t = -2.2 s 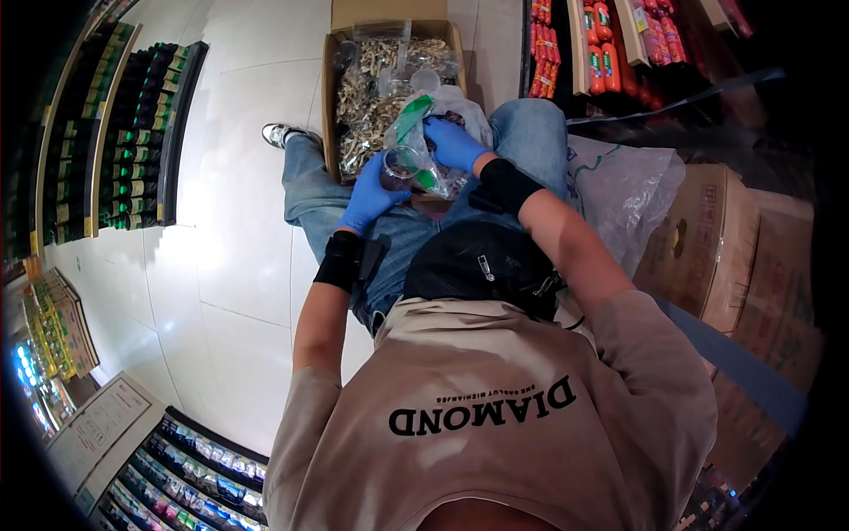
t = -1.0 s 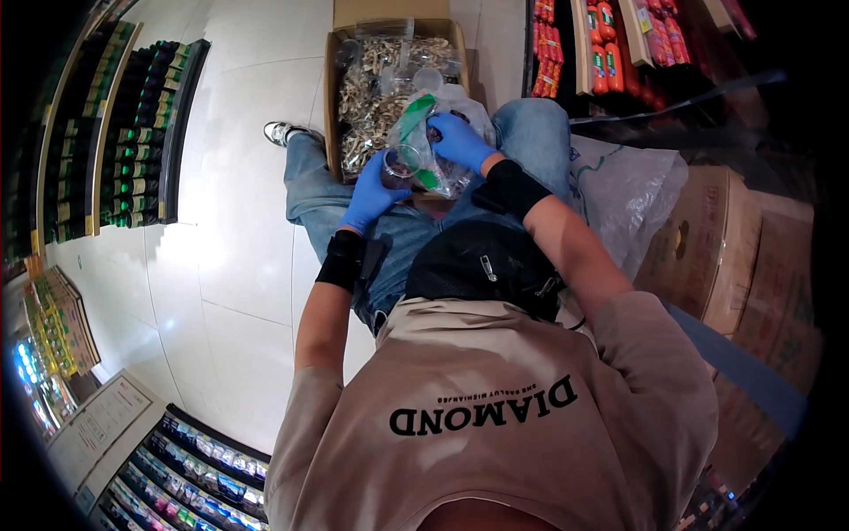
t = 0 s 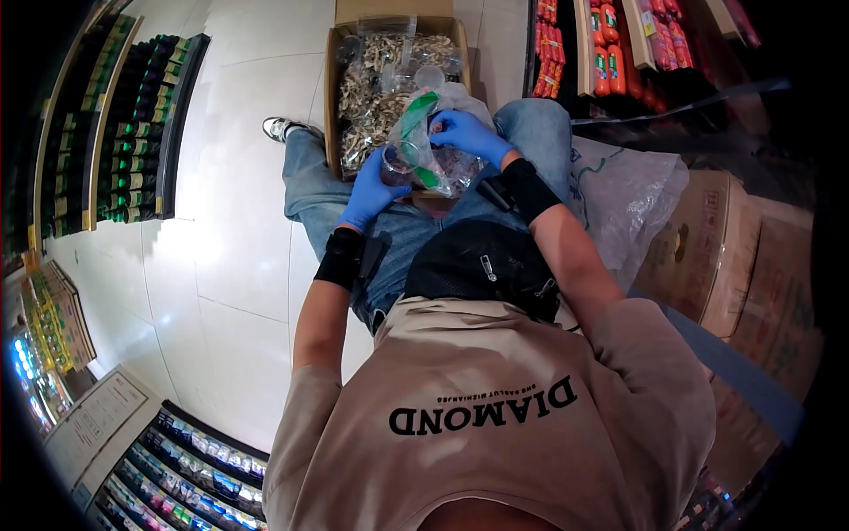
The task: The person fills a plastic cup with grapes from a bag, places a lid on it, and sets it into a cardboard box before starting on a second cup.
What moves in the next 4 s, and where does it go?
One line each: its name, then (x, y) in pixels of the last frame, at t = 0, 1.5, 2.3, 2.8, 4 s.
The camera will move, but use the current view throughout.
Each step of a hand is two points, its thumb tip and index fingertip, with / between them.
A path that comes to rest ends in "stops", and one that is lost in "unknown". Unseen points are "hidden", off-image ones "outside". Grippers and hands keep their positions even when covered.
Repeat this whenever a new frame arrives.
right hand: (431, 134)/(432, 127) (448, 133)/(440, 129) (451, 131)/(449, 129) (437, 130)/(438, 125) (424, 140)/(418, 137)

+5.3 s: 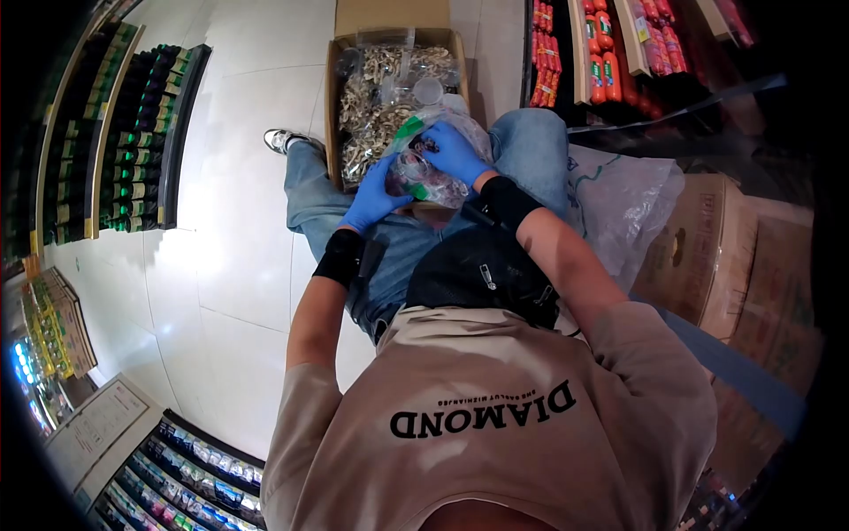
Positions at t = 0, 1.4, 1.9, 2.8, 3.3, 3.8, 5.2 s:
right hand: (426, 144)/(421, 129) (432, 157)/(426, 153) (436, 128)/(431, 129) (441, 150)/(439, 148) (444, 138)/(442, 137) (435, 140)/(431, 135) (418, 152)/(410, 151)

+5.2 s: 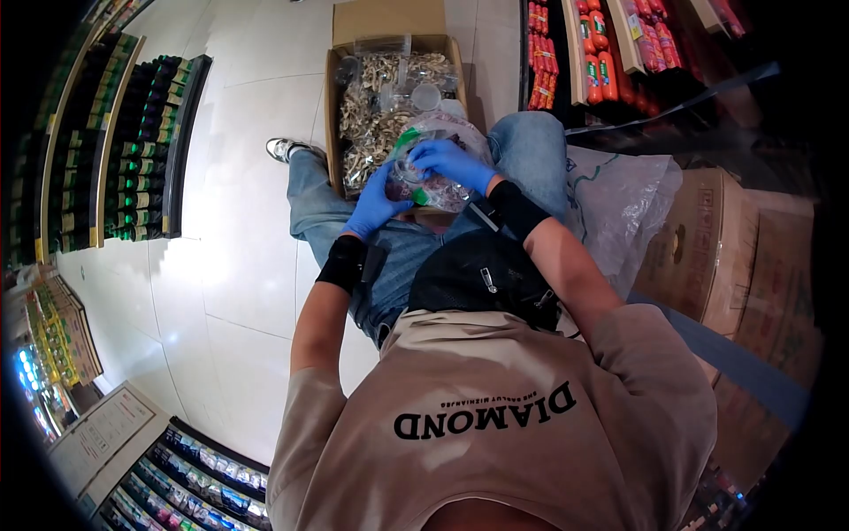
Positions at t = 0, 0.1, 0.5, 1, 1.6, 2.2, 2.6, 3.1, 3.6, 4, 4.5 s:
right hand: (417, 158)/(409, 157) (411, 166)/(404, 164) (408, 170)/(400, 163) (430, 157)/(425, 153) (436, 163)/(432, 161) (441, 146)/(439, 146) (437, 151)/(437, 150) (410, 164)/(405, 162) (417, 156)/(417, 157) (434, 163)/(432, 163) (428, 169)/(419, 164)

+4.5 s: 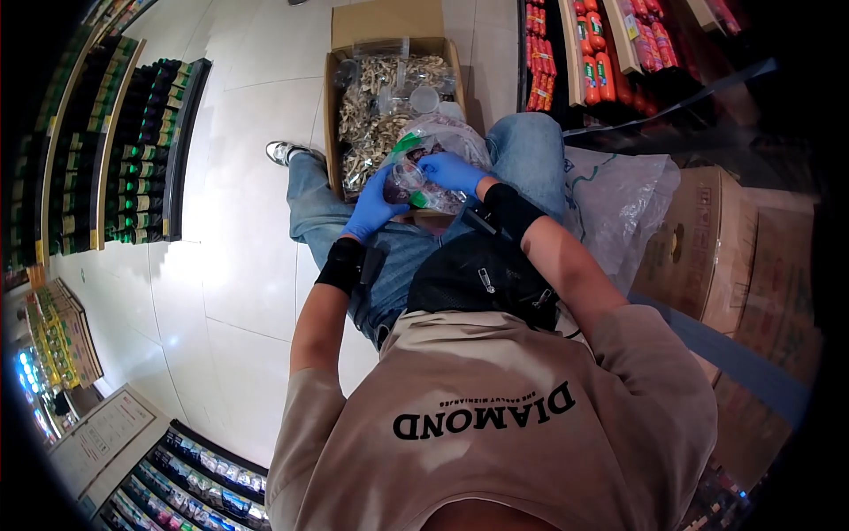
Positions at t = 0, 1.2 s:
right hand: (426, 171)/(417, 166) (410, 164)/(410, 160)

